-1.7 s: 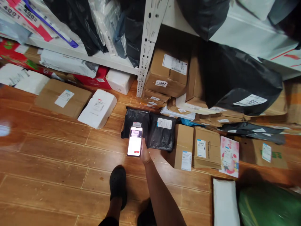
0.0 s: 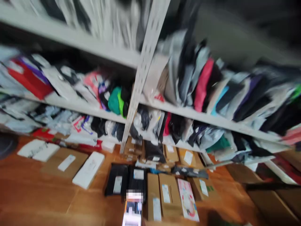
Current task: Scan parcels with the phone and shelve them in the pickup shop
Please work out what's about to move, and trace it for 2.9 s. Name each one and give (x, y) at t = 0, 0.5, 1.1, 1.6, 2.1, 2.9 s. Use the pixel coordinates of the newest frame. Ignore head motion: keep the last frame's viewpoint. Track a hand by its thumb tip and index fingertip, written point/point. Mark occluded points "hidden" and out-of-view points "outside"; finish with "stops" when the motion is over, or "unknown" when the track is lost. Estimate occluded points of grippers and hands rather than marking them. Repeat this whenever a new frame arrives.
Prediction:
smartphone: (133, 210) outside hidden hidden hidden hidden

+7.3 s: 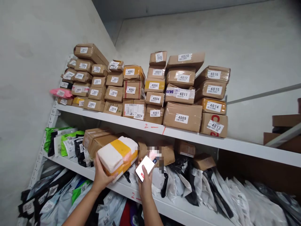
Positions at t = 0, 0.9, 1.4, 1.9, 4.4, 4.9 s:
smartphone: (146, 166) (149, 170) hidden hidden outside outside
white parcel with yellow tape: (118, 157) (116, 179) outside hidden hidden hidden
left hand: (118, 171)/(99, 151) (100, 211)/(102, 204) outside (166, 199)/(170, 194) unknown
right hand: (144, 164)/(146, 159) (146, 170)/(147, 164) unknown

